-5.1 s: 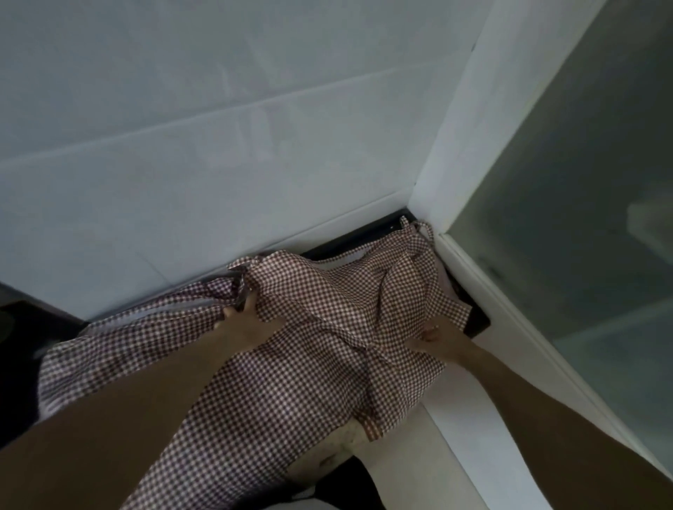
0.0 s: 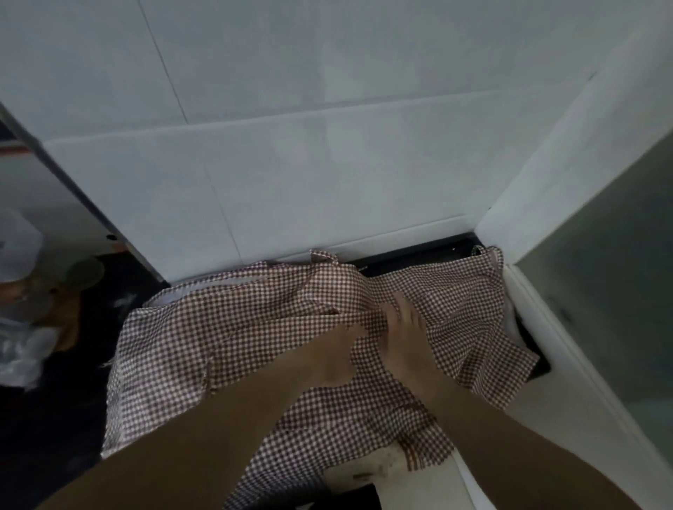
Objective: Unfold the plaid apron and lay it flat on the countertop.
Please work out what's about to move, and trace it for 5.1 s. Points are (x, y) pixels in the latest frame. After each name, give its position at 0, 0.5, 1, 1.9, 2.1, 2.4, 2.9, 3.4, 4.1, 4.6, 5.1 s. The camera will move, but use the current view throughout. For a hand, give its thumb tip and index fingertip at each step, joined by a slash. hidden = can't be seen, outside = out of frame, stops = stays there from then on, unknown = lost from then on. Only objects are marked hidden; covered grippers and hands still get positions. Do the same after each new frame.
brown plaid apron with bear pocket: (305, 352) (331, 355) (343, 355) (360, 356) (356, 352) (357, 352) (349, 358) (329, 363) (318, 359) stops
left hand: (356, 360)/(365, 332) (355, 372)/(356, 329) (369, 353)/(358, 330) (382, 348)/(373, 319) (379, 347)/(371, 304) (359, 322)/(341, 290) (305, 306)/(304, 289) (219, 311)/(227, 302) (239, 291)/(240, 286) (293, 343)/(284, 295) (321, 341)/(298, 314)
right hand: (380, 333)/(384, 305) (479, 369)/(513, 353) (526, 345)/(525, 344) (461, 327)/(467, 303) (459, 335)/(478, 304) (459, 329)/(479, 296) (334, 295)/(328, 277) (306, 278)/(313, 277) (308, 265)/(318, 259) (342, 304)/(344, 295) (410, 398)/(408, 356)

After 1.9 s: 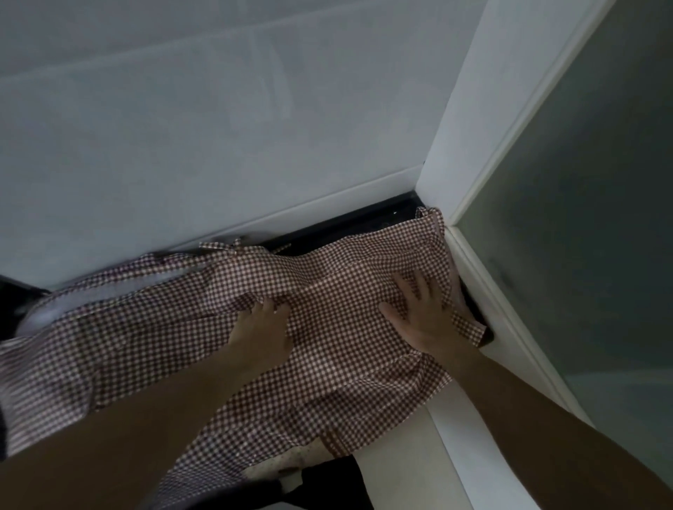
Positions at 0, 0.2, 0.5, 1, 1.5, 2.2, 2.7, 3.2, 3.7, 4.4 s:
brown plaid apron with bear pocket: (268, 347) (266, 343) (267, 343) (246, 353) (229, 360) (210, 358) (223, 354) (227, 355) (241, 357) (248, 349)
left hand: (292, 336)/(287, 304) (289, 336)/(281, 289) (264, 311)/(245, 277) (185, 304)/(191, 283) (95, 318)/(109, 305) (101, 296)/(106, 289) (191, 341)/(182, 289) (223, 336)/(207, 306) (220, 346)/(193, 304) (329, 418)/(306, 368)
right hand: (380, 305)/(396, 275) (385, 312)/(412, 273) (386, 305)/(412, 265) (231, 285)/(225, 265) (198, 269)/(210, 266) (202, 253)/(218, 245) (238, 295)/(242, 284) (316, 389)/(323, 341) (354, 447)/(328, 373) (354, 435)/(330, 368)

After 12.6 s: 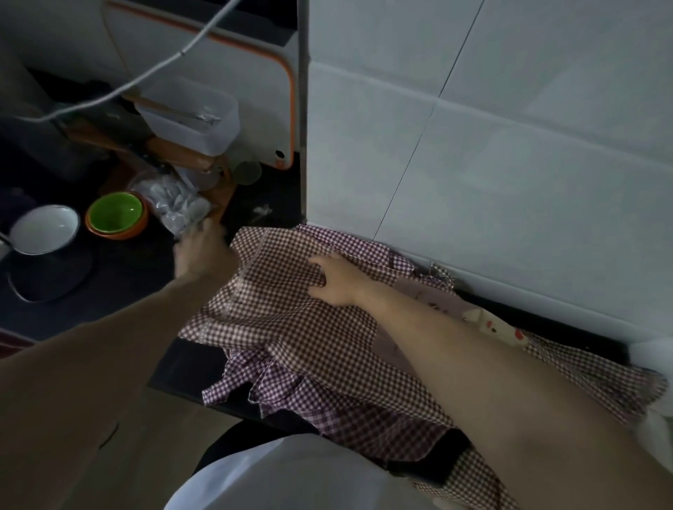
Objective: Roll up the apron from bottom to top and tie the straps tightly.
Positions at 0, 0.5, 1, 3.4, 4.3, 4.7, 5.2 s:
brown plaid apron with bear pocket: (363, 336) (379, 336) (389, 357) (375, 358) (391, 369) (384, 361) (382, 362)
left hand: (229, 251)/(217, 237) (363, 283)/(371, 256) (377, 294)/(384, 270) unknown
right hand: (309, 287)/(308, 261) (432, 301)/(433, 290) (422, 323)/(428, 315) (423, 315)/(428, 327) (432, 317)/(430, 309) (502, 401)/(500, 386) (596, 381)/(603, 377)

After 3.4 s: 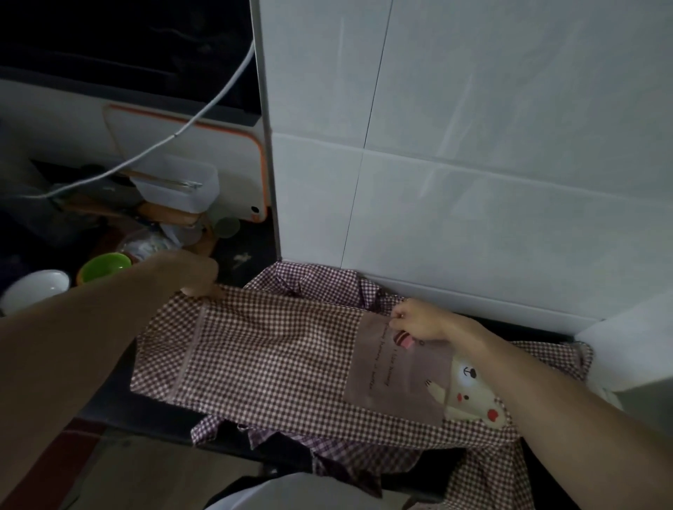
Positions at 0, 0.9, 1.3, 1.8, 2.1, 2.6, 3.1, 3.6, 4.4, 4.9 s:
brown plaid apron with bear pocket: (352, 368) (367, 374) (361, 370) (360, 375) (359, 374) (361, 363) (366, 367) (366, 364) (372, 368) (365, 359)
right hand: (389, 323)/(395, 332) (395, 321)/(393, 316) (468, 390)/(465, 379) (547, 365)/(552, 361) (525, 351)/(532, 364) (532, 386)/(527, 381) (542, 371)/(551, 377) (546, 383)/(554, 402) (555, 477)/(534, 460) outside

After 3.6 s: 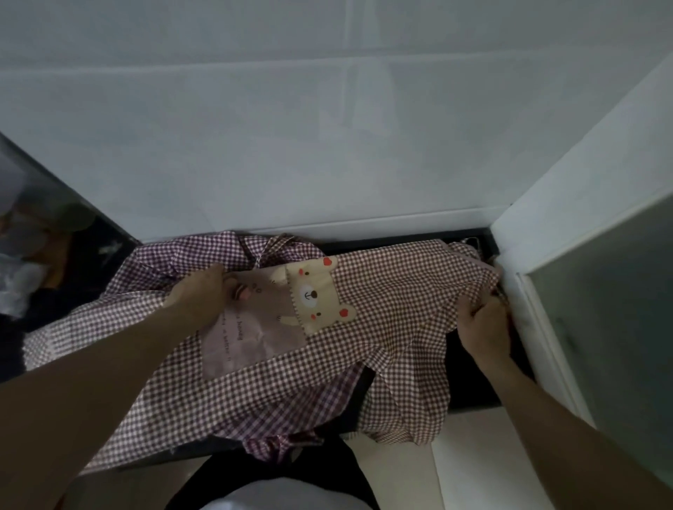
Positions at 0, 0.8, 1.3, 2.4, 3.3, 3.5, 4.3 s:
brown plaid apron with bear pocket: (271, 331) (273, 337) (268, 327) (271, 324) (275, 322) (273, 321) (253, 317)
left hand: (231, 277)/(217, 282) (235, 278)/(218, 281) (237, 278)/(221, 279) (341, 385)/(358, 347) unknown
right hand: (458, 291)/(472, 303) (459, 394)/(452, 370) (464, 425)/(472, 418) (444, 413)/(450, 395) (444, 497)/(435, 480) (426, 439)/(419, 406) (339, 379)/(349, 349)

